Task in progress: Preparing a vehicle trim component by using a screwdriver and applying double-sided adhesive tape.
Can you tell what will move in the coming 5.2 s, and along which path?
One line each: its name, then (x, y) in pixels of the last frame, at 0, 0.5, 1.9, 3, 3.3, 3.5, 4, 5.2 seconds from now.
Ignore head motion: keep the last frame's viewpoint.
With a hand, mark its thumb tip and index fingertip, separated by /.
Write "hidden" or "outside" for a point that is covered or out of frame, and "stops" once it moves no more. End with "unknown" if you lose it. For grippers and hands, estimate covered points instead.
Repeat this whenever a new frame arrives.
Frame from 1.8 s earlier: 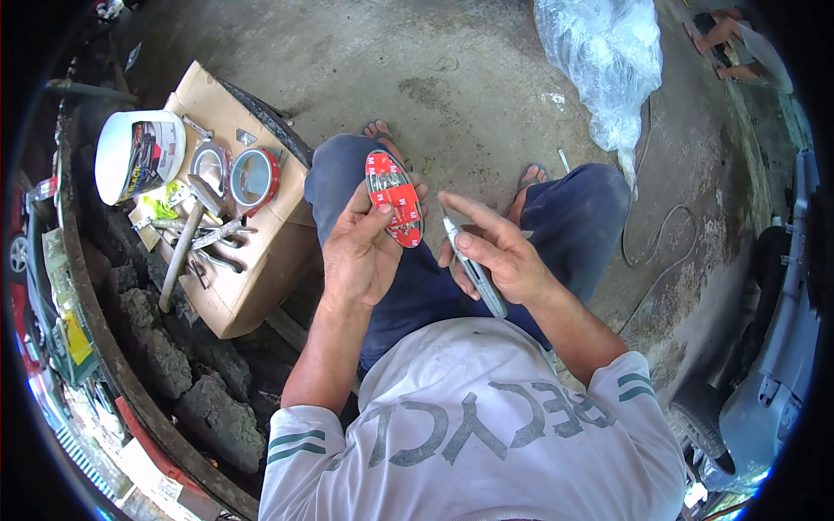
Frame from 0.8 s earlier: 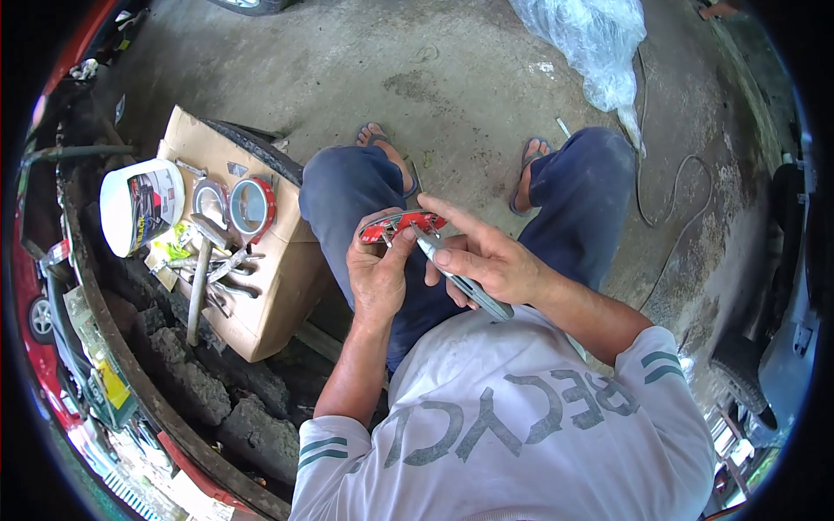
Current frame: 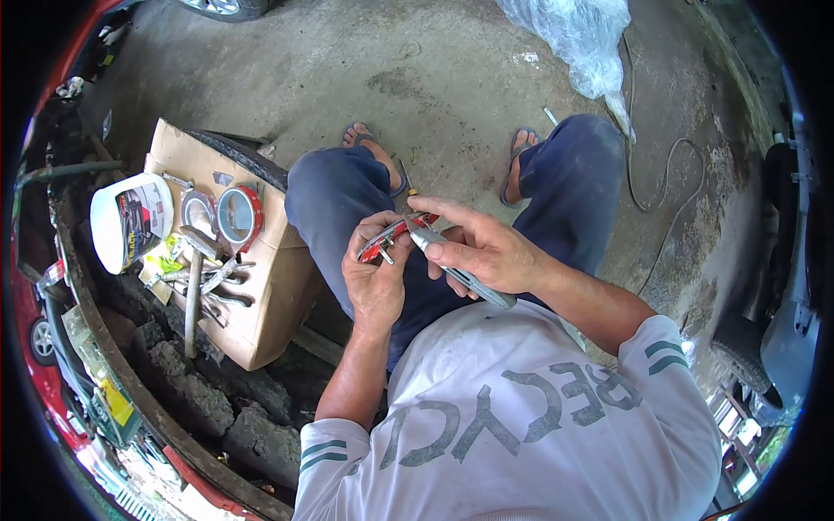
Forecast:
oval emblem with red tape backing: (395, 236) (386, 244) (322, 261) (232, 321) stops
gray utility knife: (460, 270) (457, 262) (491, 198) (492, 179) (490, 176) (491, 177) (428, 139) (374, 159)
long chrome lettering badge: (167, 259) (167, 259) (167, 259) (167, 259) (175, 253) (172, 255) (190, 263) (175, 255)
neon green tape strip: (165, 257) (165, 257) (165, 257) (165, 257) (171, 250) (170, 250) (185, 263) (178, 278)
left hand: (403, 237)/(395, 239) (403, 240)/(392, 242) (290, 276)/(288, 247) (190, 306)/(180, 302) (168, 254)/(157, 259) (168, 253)/(153, 257) (159, 282)/(146, 281) (187, 291)/(170, 272)
right hand: (431, 248)/(413, 206) (427, 245)/(410, 212) (465, 170)/(453, 141) (462, 154)/(456, 134) (463, 154)/(458, 134) (466, 153)/(460, 133) (396, 123)/(385, 108) (327, 155)/(321, 143)

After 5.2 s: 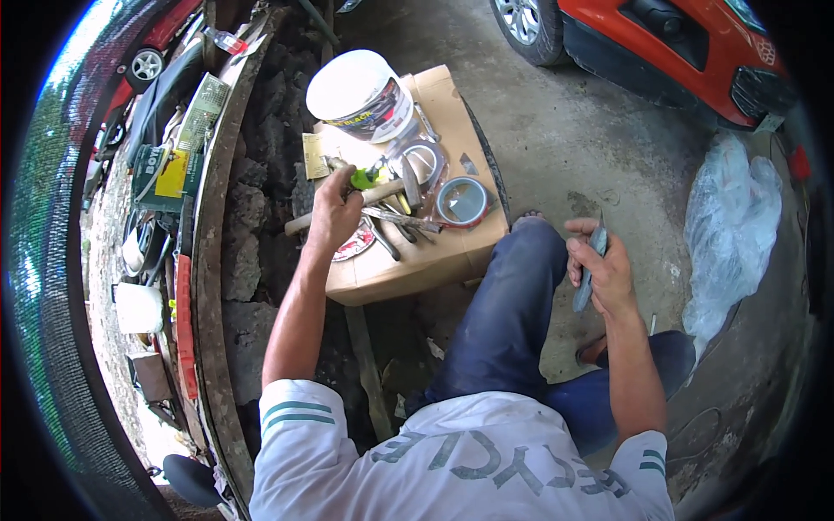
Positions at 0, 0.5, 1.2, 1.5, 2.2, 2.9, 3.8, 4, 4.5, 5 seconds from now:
gray utility knife: (589, 268) (407, 206) (445, 219) (449, 227) (489, 222) (517, 190) (568, 109) (507, 177) (496, 191) (517, 179)
long chrome lettering badge: (380, 164) (347, 166) (362, 210) (378, 206) (376, 267) (400, 245) (399, 191) (416, 195) (428, 157) (493, 159)
neon green tape strip: (362, 180) (353, 190) (373, 222) (390, 228) (404, 240) (420, 216) (437, 155) (418, 185) (449, 187) (470, 184)
left hand: (354, 193)/(357, 168) (345, 199)/(350, 182) (359, 207)/(373, 195) (380, 209)/(385, 196) (367, 228)/(375, 213) (383, 237)/(387, 228) (381, 207)/(374, 186) (386, 208)/(379, 186) (419, 196)/(416, 173) (426, 181)/(426, 174)
right hand: (571, 240)/(568, 227) (378, 197)/(368, 177) (407, 223)/(397, 206) (421, 242)/(407, 221) (461, 221)/(443, 199) (494, 164)/(485, 141) (519, 114)/(530, 75) (475, 178)/(475, 162) (478, 200)/(485, 183) (518, 184)/(523, 175)

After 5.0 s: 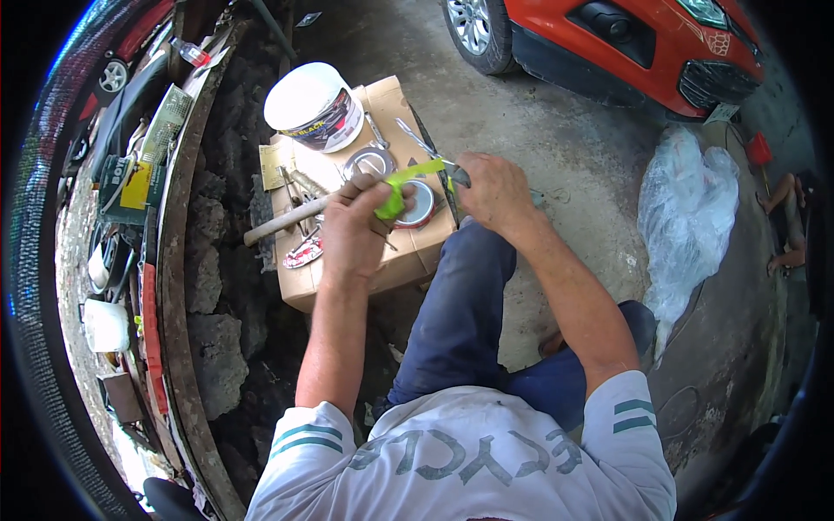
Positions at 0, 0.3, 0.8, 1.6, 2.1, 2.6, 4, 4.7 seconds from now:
gray utility knife: (460, 177) (514, 199) (584, 203) (528, 254) (560, 321) (530, 261) (523, 266) (531, 253)
roll of red double-sided tape: (413, 203) (413, 203) (413, 203) (413, 203) (413, 203) (413, 203) (489, 216) (486, 237)
long chrome lettering badge: (437, 160) (488, 191) (541, 186) (484, 197) (487, 264) (468, 287) (365, 204) (365, 204)
neon green tape strip: (409, 176) (316, 146) (339, 163) (350, 173) stops
left hand: (372, 182)/(373, 176) (211, 134)/(210, 133) (310, 162)/(298, 147) (477, 201)/(468, 184) (482, 231)/(489, 228) (467, 250)/(477, 251) (489, 244)/(489, 228) (481, 232)/(467, 240)
right hand: (462, 182)/(466, 174) (517, 203)/(515, 194) (560, 207)/(559, 199) (518, 246)/(521, 228) (548, 294)/(541, 283) (512, 227)/(501, 229) (497, 244)/(501, 246) (503, 245)/(511, 221)

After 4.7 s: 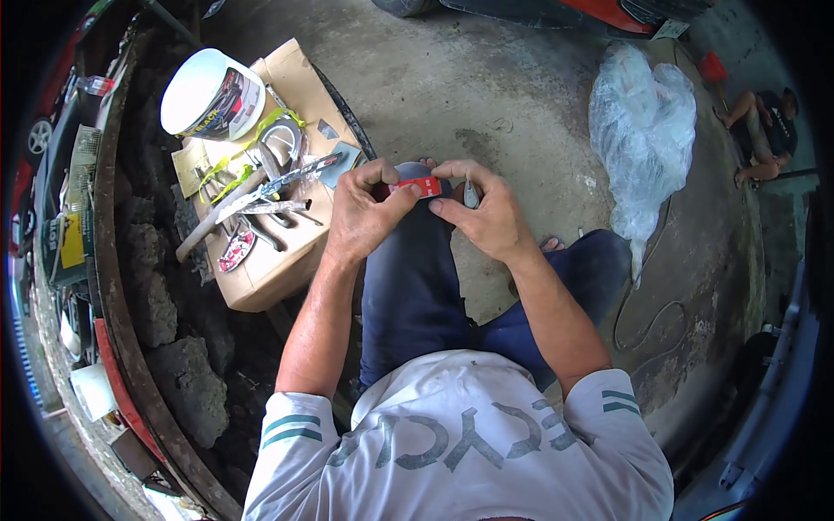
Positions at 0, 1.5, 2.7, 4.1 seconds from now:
gray utility knife: (470, 197) (474, 221) (467, 205) (471, 226)
left hand: (407, 184)/(393, 198) (396, 166)/(389, 128) (410, 158)/(403, 143) (396, 162)/(387, 152)
right hand: (436, 195)/(440, 165) (495, 251)/(470, 195) (498, 239)/(465, 188) (507, 259)/(477, 215)

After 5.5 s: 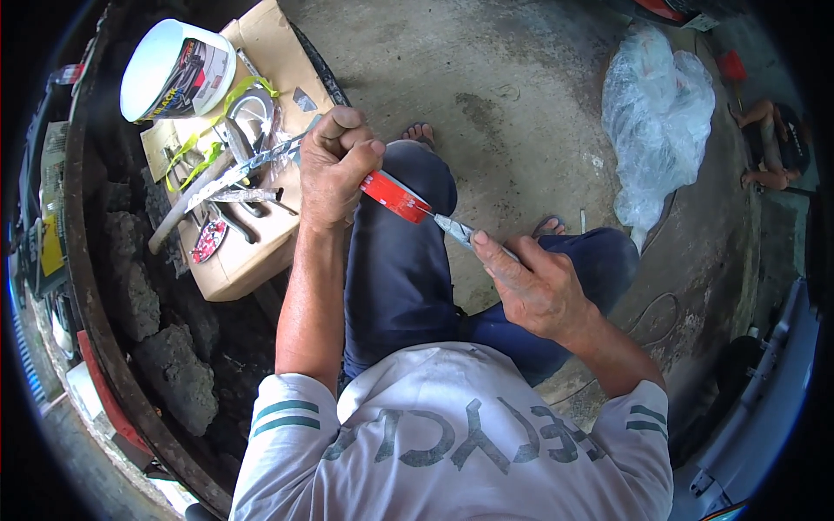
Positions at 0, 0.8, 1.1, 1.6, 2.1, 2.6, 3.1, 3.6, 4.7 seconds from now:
gray utility knife: (474, 240) (502, 251) (475, 236) (456, 232) (460, 222) (463, 226) (465, 234) (473, 241) (483, 179)
roll of red double-sided tape: (395, 198) (409, 199) (404, 198) (405, 198) (411, 196) (407, 195) (404, 194) (401, 193) (400, 177)
left hand: (376, 144)/(360, 124) (404, 137)/(376, 103) (389, 132)/(370, 103) (397, 136)/(376, 106) (403, 137)/(384, 108) (392, 135)/(377, 108) (384, 134)/(368, 107) (381, 131)/(367, 104) (357, 125)/(364, 107)
right hand: (501, 268)/(477, 236) (516, 283)/(519, 238) (495, 269)/(485, 213) (487, 270)/(462, 214) (505, 266)/(469, 208) (510, 269)/(474, 218) (508, 275)/(477, 229) (513, 281)/(486, 237) (481, 214)/(488, 176)

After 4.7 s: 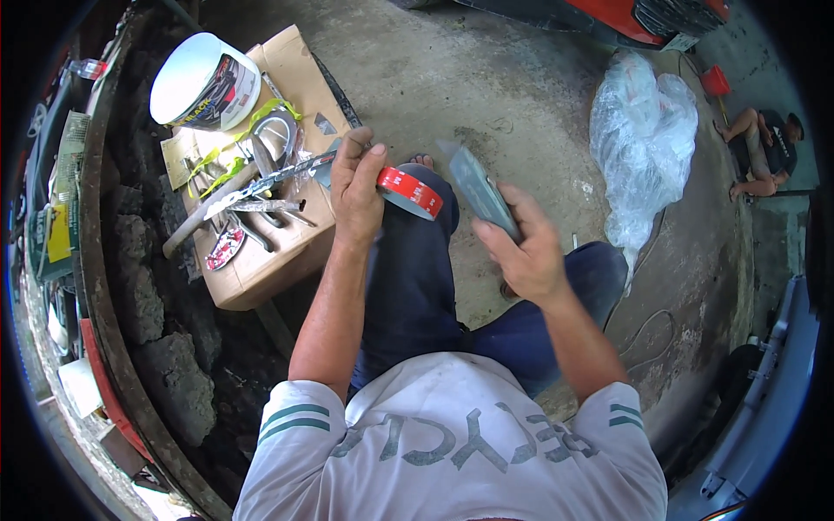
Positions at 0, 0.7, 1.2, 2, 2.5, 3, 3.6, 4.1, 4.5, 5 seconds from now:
gray utility knife: (481, 193) (472, 218) (470, 215) (474, 220) (477, 229) (476, 236) (475, 245) (495, 268) (496, 353) (494, 372)
roll of red double-sided tape: (409, 194) (420, 196) (423, 195) (422, 198) (417, 198) (412, 200) (409, 203) (367, 201) (360, 185) (438, 189)
left hand: (373, 147)/(379, 132) (393, 153)/(387, 127) (399, 152)/(391, 127) (400, 150)/(392, 127) (391, 150)/(385, 132) (387, 151)/(380, 131) (384, 156)/(379, 131) (342, 156)/(332, 136) (328, 145)/(334, 146) (413, 144)/(420, 157)
right hand: (480, 223)/(485, 190) (501, 251)/(471, 195) (503, 251)/(471, 193) (514, 257)/(481, 208) (516, 267)/(486, 221) (513, 274)/(488, 231) (507, 277)/(484, 238) (512, 305)/(513, 265) (502, 368)/(505, 342) (502, 387)/(505, 376)

